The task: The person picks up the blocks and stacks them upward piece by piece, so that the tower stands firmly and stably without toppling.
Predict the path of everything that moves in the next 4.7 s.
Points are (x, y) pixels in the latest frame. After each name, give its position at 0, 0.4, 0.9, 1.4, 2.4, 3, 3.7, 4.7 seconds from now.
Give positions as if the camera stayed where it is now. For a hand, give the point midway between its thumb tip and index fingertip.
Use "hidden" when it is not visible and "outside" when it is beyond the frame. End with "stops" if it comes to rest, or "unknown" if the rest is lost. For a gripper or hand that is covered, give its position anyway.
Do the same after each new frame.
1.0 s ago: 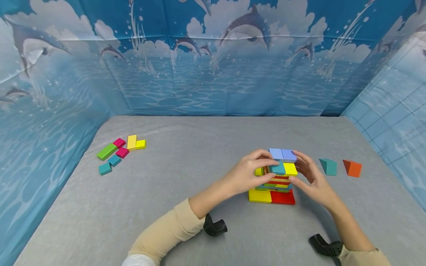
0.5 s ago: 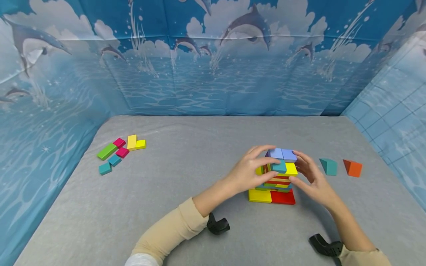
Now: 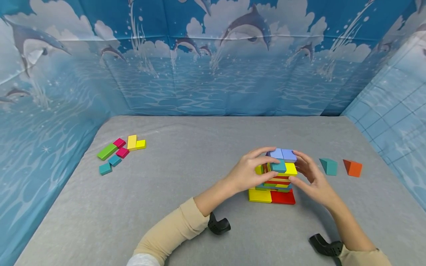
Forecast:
small yellow square block: (140, 144) (140, 144) (140, 144) (140, 144) (220, 137) (296, 163) (293, 167) (292, 167)
left hand: (284, 170) (267, 162) (171, 142) (151, 144) (227, 138) (303, 164) (301, 170) (215, 142)

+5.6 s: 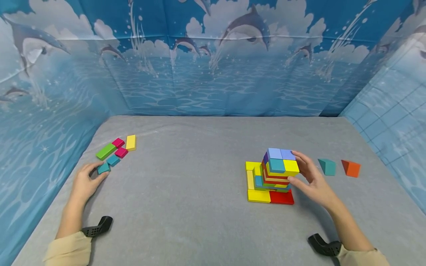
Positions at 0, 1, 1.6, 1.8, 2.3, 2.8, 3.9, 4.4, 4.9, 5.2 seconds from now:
small teal square block: (103, 168) (219, 139) (275, 150) stops
small blue square block: (113, 160) (113, 160) (113, 160) (113, 160) (113, 160) (113, 160) (111, 157) (180, 130) (265, 138) (289, 145)
left hand: (111, 168) (227, 140) (284, 151) (287, 152) (284, 150) (197, 137) (122, 154) (189, 130) (274, 138) (299, 146)

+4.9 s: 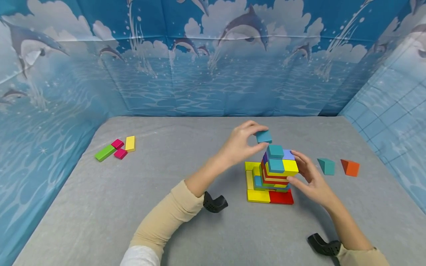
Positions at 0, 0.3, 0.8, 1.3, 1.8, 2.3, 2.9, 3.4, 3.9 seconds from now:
small blue square block: (264, 137) (288, 144) (292, 152) stops
small magenta square block: (120, 154) (120, 154) (120, 154) (120, 154) (120, 154) (120, 154) (120, 153) (122, 147) (195, 143)
left hand: (273, 137) (298, 145) (301, 152) (299, 152) (284, 146) (201, 139) (130, 151) (131, 145) (202, 143)

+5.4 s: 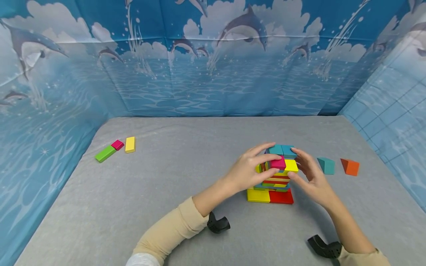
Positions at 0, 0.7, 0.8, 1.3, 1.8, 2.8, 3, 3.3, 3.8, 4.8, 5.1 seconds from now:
small magenta square block: (117, 145) (117, 145) (117, 145) (117, 145) (117, 145) (133, 132) (163, 126) (216, 135) (281, 149) (295, 163) (294, 164)
left hand: (285, 166) (285, 165) (284, 164) (196, 132) (130, 140) (142, 132) (170, 127) (222, 136) (287, 154) (301, 167) (300, 168)

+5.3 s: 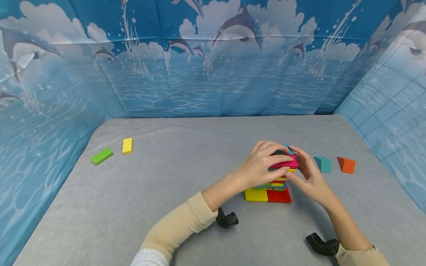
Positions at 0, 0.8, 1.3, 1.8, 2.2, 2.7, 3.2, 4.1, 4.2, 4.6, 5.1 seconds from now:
pale yellow rectangular block: (127, 146) (127, 146) (127, 146) (127, 146) (127, 146) (132, 144) (194, 128) (279, 145) stops
left hand: (296, 166) (289, 159) (243, 140) (155, 136) (138, 145) (140, 145) (197, 132) (282, 148) (283, 148) (283, 149) (258, 140)

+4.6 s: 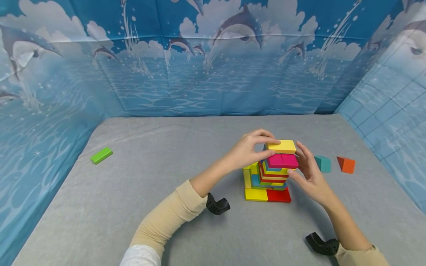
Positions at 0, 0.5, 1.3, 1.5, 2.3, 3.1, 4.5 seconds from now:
green rectangular block: (101, 155) (101, 155) (102, 155) (101, 155) (152, 138) (269, 158) (285, 158)
left hand: (283, 149) (259, 140) (115, 152) (108, 156) (154, 142) (270, 163) (287, 161)

